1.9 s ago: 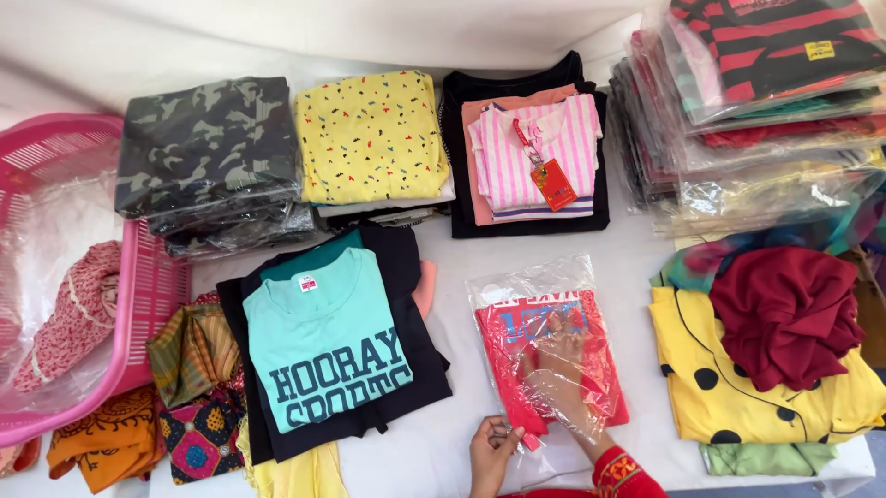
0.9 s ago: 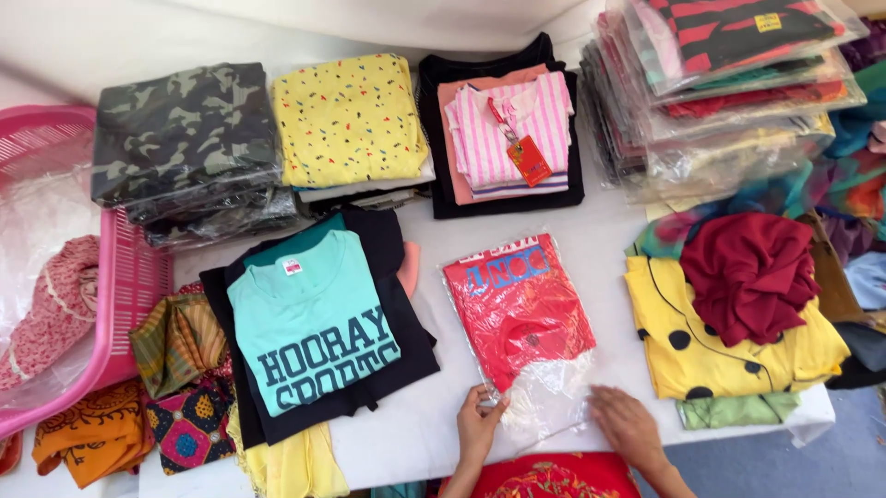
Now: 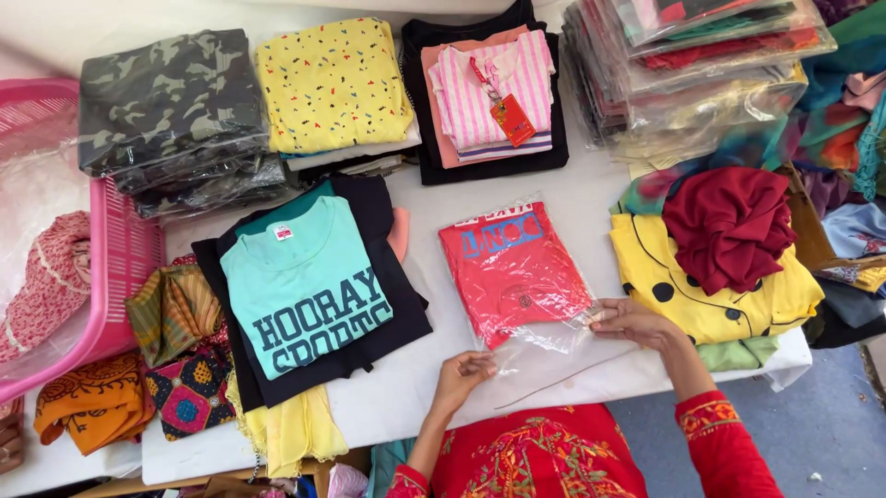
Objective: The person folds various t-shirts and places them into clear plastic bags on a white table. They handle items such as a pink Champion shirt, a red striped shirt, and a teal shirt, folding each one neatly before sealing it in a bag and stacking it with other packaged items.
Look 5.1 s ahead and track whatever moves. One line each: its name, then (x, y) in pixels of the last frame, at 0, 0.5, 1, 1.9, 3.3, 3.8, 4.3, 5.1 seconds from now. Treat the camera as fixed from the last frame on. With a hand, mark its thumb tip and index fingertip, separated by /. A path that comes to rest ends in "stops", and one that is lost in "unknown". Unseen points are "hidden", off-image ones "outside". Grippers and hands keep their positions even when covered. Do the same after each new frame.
red printed t-shirt in clear plastic bag: (515, 277) (524, 264) (515, 267) (517, 270) outside outside outside outside
left hand: (492, 371)/(491, 358) (469, 337)/(469, 333) (495, 322)/(485, 293) (467, 301)/(446, 286) (631, 26)/(613, 11) outside outside (611, 5)/outside
right hand: (595, 324)/(586, 306) (592, 312)/(594, 308) (544, 301)/(563, 265) (559, 303)/(592, 282) outside outside outside outside

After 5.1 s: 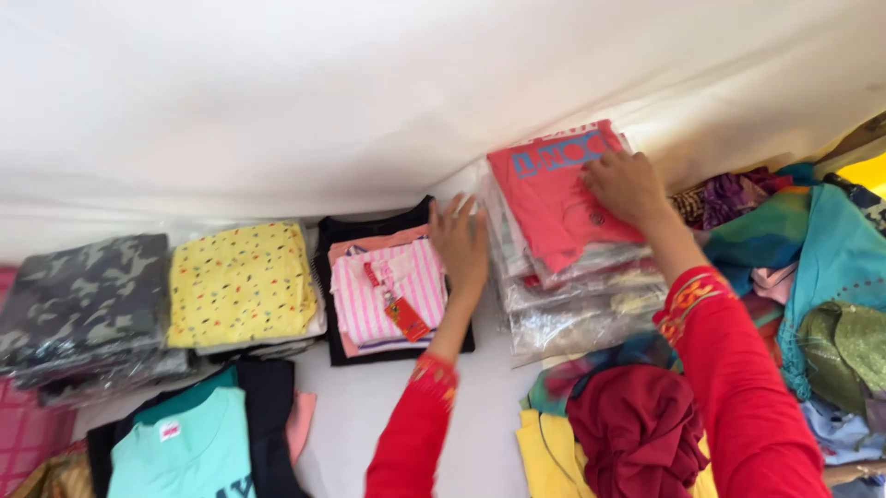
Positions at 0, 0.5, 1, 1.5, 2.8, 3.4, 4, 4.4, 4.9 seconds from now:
clear plastic bag: hidden hidden hidden hidden outside outside outside outside (360, 461)
left hand: (482, 217)/(472, 202) outside outside outside outside outside outside outside/(42, 488) outside
right hand: (585, 173)/(593, 161) (549, 278)/(558, 248) (429, 463)/(427, 430) outside/(396, 480) outside/(374, 490) outside/(372, 492) outside/(381, 487) outside/(397, 472) (412, 496)/(425, 450)

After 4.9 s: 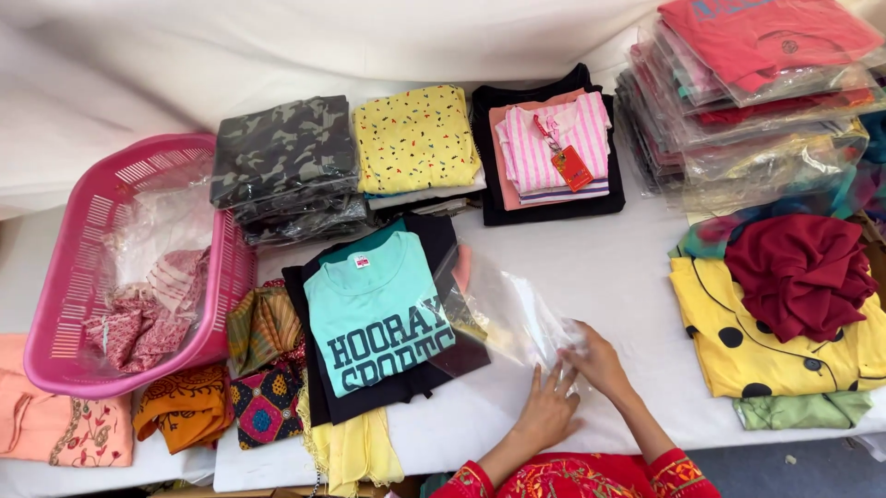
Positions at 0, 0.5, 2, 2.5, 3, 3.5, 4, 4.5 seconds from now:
mint Hooray Sports t-shirt: (378, 313) (378, 313) (378, 313) (378, 313) (360, 316) (380, 312) stops
clear plastic bag: (505, 325) (519, 313) (568, 325) (536, 321) (538, 332) (531, 318) (526, 308) (515, 318)
left hand: (575, 414)/(566, 397) (551, 399)/(543, 357) (458, 368)/(470, 342) (460, 356)/(467, 338) (415, 358)/(399, 320) (448, 343)/(436, 305) (351, 354)/(327, 360) (373, 331)/(351, 317)
right hand: (558, 354)/(566, 319) (591, 347)/(604, 322) (523, 368)/(526, 321) (466, 356)/(479, 314) (529, 333)/(522, 326) (510, 315)/(507, 311) (444, 321)/(453, 302) (446, 319)/(450, 311)

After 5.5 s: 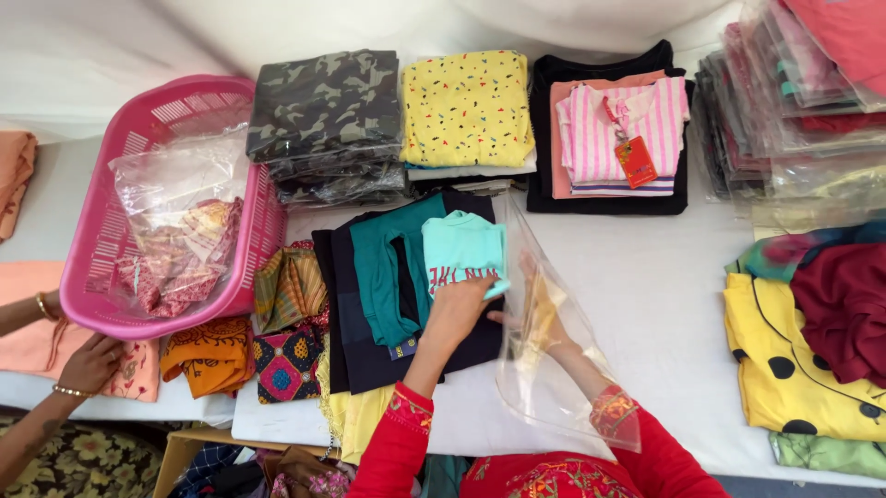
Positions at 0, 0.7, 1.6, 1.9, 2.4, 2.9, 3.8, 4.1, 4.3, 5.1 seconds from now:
mint Hooray Sports t-shirt: (464, 257) (502, 269) (594, 292) (590, 332) (591, 376) (571, 376) (665, 404) (652, 407) (647, 401) (620, 401)
clear plastic bag: (554, 339) (574, 310) (612, 299) (609, 313) (594, 359) (516, 252) (521, 291) (514, 292) (520, 292) (516, 284)
left hand: (490, 296)/(495, 277) (595, 361)/(593, 335) (529, 263)/(520, 247) (570, 259)/(565, 242) (497, 269)/(516, 268) (570, 284)/(565, 241) (603, 344)/(596, 290) (590, 357)/(604, 312) (585, 362)/(600, 316) (586, 310)/(602, 295)
right hand: (495, 310)/(522, 259) (523, 296)/(521, 286) (620, 291)/(609, 282) (615, 329)/(605, 315) (610, 365)/(605, 345) (602, 361)/(583, 334) (678, 392)/(675, 376) (661, 373)/(655, 351) (661, 371)/(658, 345) (605, 362)/(596, 335)

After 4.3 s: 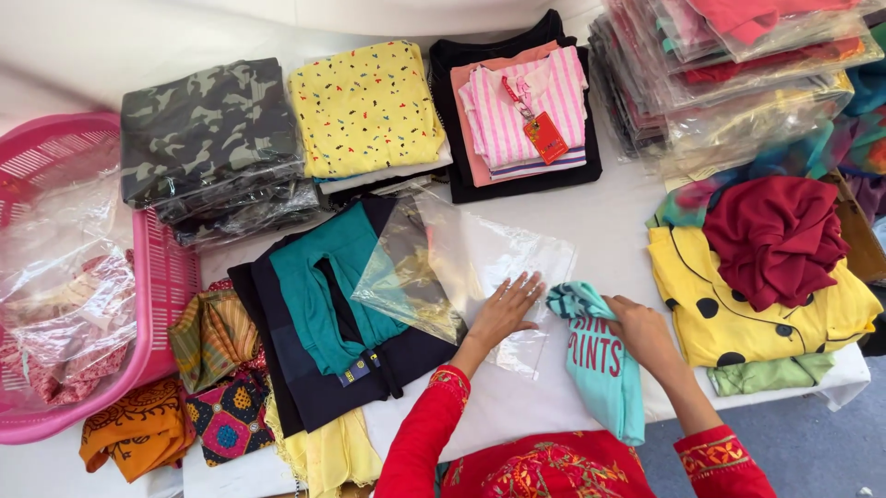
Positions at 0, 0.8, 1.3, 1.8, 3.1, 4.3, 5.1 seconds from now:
mint Hooray Sports t-shirt: (598, 357) (573, 362) (544, 347) (513, 328) (527, 331) (547, 312) (544, 315)
clear plastic bag: (464, 279) (456, 275) (445, 265) (443, 258) (480, 286) (495, 292) (528, 303)
left hand: (538, 331)/(542, 285) (527, 286)/(539, 266) (536, 297)/(549, 272) (552, 312)/(567, 286) (534, 409)/(542, 388) (499, 361)/(499, 342) (509, 369)/(511, 358)
right hand: (605, 324)/(598, 301) (555, 328)/(542, 305) (525, 310)/(519, 301) (510, 305)/(508, 279) (505, 315)/(517, 306) (515, 340)/(502, 292) (514, 300)/(524, 262)

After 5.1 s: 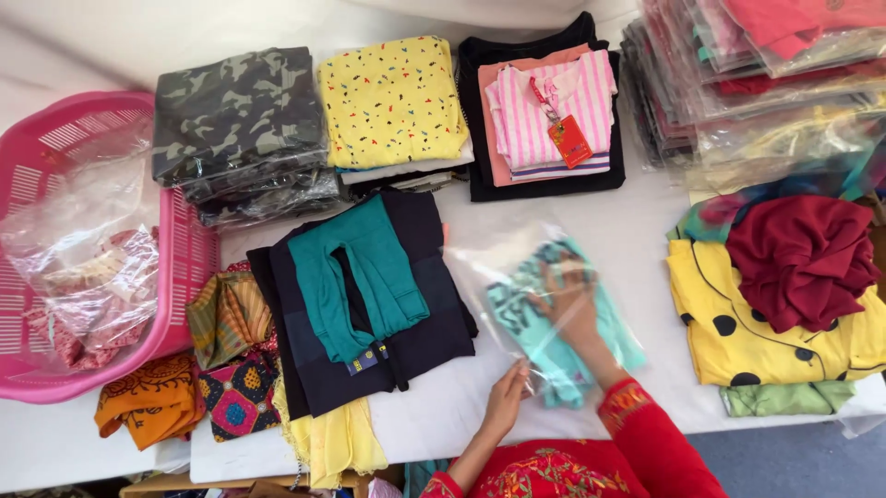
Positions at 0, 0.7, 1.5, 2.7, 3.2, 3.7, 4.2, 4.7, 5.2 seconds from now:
mint Hooray Sports t-shirt: (558, 318) (558, 312) (522, 287) (538, 290) (531, 288) (527, 282) (549, 287) (559, 291) (572, 297)
clear plastic bag: (543, 304) (559, 307) (540, 305) (543, 316) (539, 317) (534, 311) (554, 313) (563, 319) (574, 316)
left hand: (518, 370)/(520, 358) (514, 359)/(523, 355) (508, 377)/(517, 368) (500, 371)/(514, 369) (501, 373)/(516, 369) (503, 373)/(518, 369) (509, 371)/(519, 376) (507, 369)/(514, 376) (591, 430)/(589, 387)
right hand: (528, 301)/(541, 263) (552, 358)/(540, 333) (532, 297)/(537, 265) (531, 348)/(523, 309) (543, 303)/(540, 276) (497, 276)/(499, 247) (533, 267)/(553, 234) (577, 340)/(600, 309) (594, 347)/(604, 316)

